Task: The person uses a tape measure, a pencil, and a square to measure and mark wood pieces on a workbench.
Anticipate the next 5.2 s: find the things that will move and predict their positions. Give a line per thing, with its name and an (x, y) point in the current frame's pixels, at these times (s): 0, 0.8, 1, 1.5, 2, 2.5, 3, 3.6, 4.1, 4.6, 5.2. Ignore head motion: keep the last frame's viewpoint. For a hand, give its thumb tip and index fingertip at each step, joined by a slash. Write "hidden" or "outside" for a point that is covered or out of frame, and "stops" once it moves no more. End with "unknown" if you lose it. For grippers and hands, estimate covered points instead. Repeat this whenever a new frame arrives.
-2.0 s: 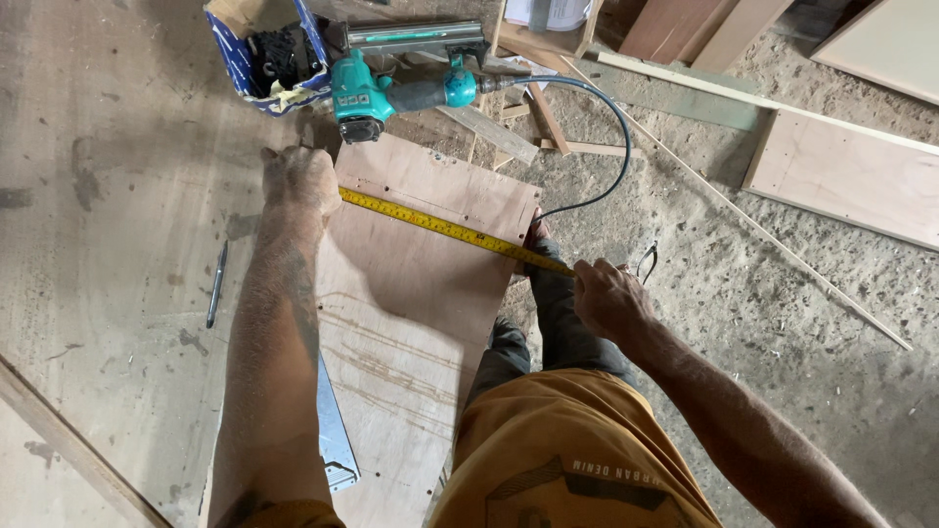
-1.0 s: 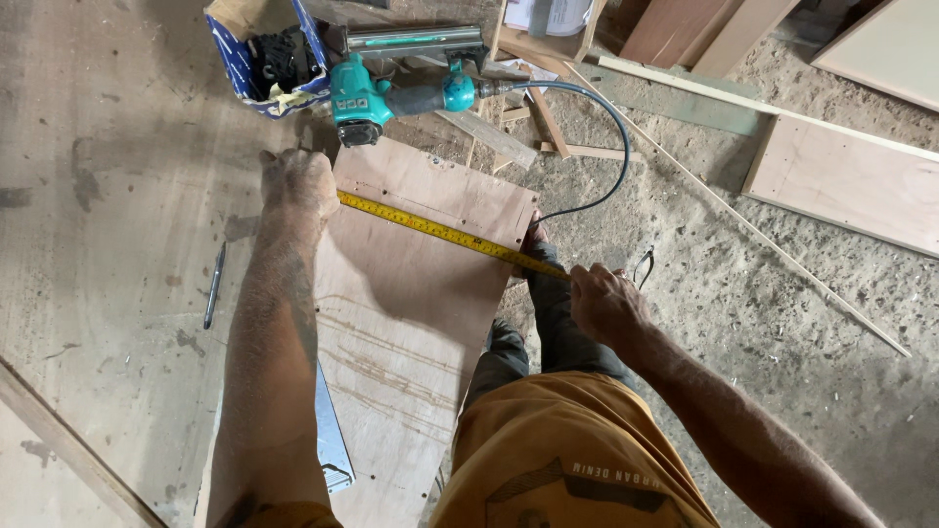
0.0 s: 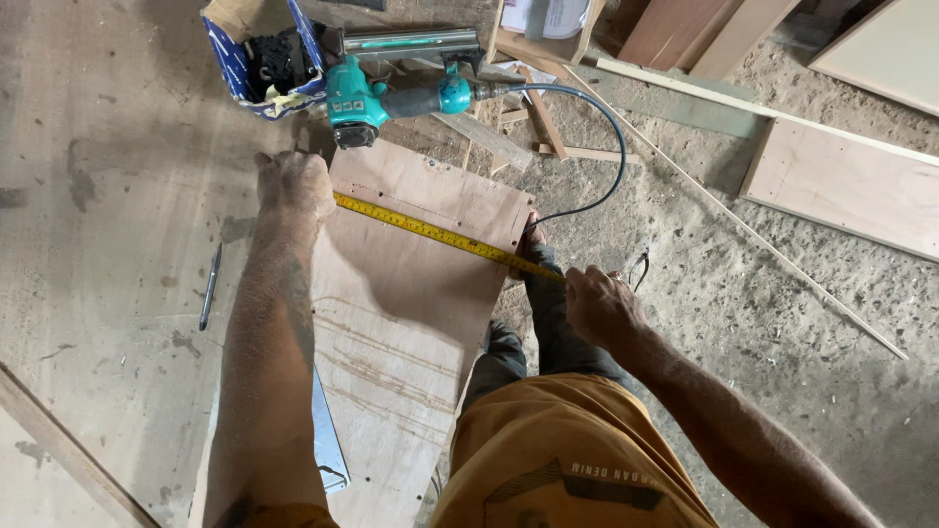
yellow tape measure: (461, 242) (460, 242) (460, 242) (459, 244) (458, 243) (458, 243) (461, 243) (586, 205) (378, 8) outside outside
teal nail gun with hose: (398, 89) (398, 89) (398, 89) (398, 89) (398, 89) (398, 89) (398, 89) (398, 89) (398, 89) (385, 95) (370, 18)
short reddish wood strip: (484, 136) (484, 136) (484, 136) (484, 136) (484, 136) (484, 136) (484, 136) (484, 136) (484, 136) (484, 136) (410, 103)
left hand: (320, 182)/(315, 184) (320, 180)/(315, 184) (319, 182)/(317, 184) (317, 184)/(314, 186) (315, 180)/(313, 186) (315, 179)/(315, 186) (314, 180)/(312, 184) (437, 318)/(402, 304) (536, 386)/(532, 388) (504, 263)/(498, 260) (491, 130)/(428, 134)
right hand: (572, 288)/(571, 293) (571, 290)/(570, 292) (569, 290)/(567, 292) (567, 291)/(567, 294) (567, 288)/(566, 292) (568, 291)/(566, 293) (566, 284)/(563, 287) (533, 161)/(521, 165) outside (433, 131)/(394, 84) (394, 56)/(381, 21)

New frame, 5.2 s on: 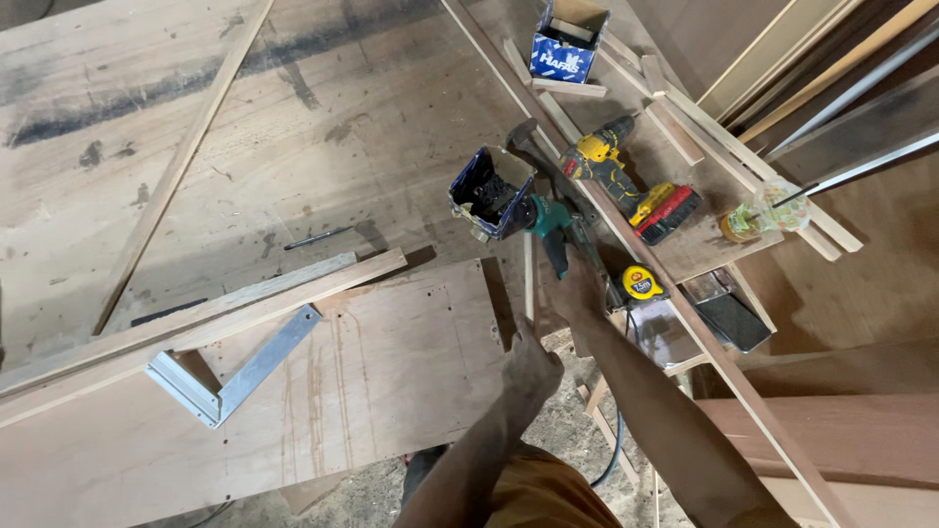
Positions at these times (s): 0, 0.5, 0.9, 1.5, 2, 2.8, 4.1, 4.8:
yellow tape measure: (640, 283) (640, 283) (640, 283) (640, 283) (623, 281) (394, 432) (286, 419) (304, 411)
teal nail gun with hose: (562, 235) (550, 250) (553, 259) stops
short reddish wood strip: (528, 293) (403, 387) (351, 376) (351, 376) (322, 391) (281, 405) (302, 399) (323, 390)
left hand: (552, 357)/(520, 315) (347, 450)/(345, 434) (285, 434)/(288, 415) (281, 401)/(261, 368) (335, 422)/(319, 392) (330, 453)/(394, 406) (214, 478)/(224, 481) (228, 472)/(237, 461)
right hand: (549, 264)/(565, 241) (530, 294)/(535, 260) (518, 338)/(524, 319) (558, 345)/(565, 336) (589, 282)/(646, 263) (396, 471)/(412, 399) (395, 331)/(403, 324) (405, 334)/(410, 327)

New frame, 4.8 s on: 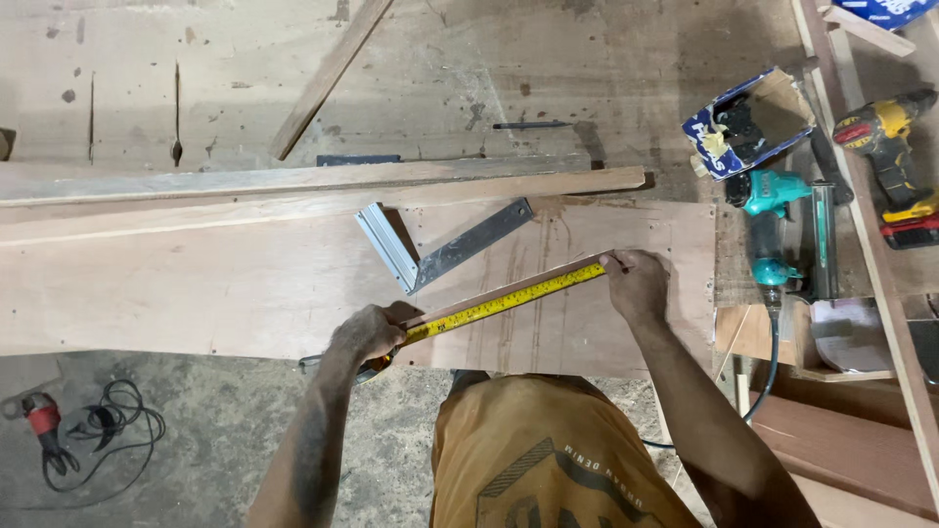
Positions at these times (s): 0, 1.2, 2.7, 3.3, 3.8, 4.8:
yellow tape measure: (491, 307) (485, 301) (481, 308) (499, 304) (500, 275) (530, 272)
short reddish wood strip: (506, 290) (495, 285) (482, 295) (547, 271) stops
short pale wood strip: hidden hidden hidden hidden (816, 290) outside
dark pencil: (530, 125) (529, 103) (523, 277) (753, 312) hidden hidden
left hand: (408, 341)/(405, 332) (396, 327)/(411, 311) (397, 334)/(401, 327) (408, 333)/(416, 327) (432, 339)/(397, 300) (456, 343)/(431, 304)
right hand: (603, 260)/(606, 253) (506, 118)/(509, 119) (485, 295)/(491, 288) (770, 296)/(781, 291) (796, 322)/(800, 325) outside

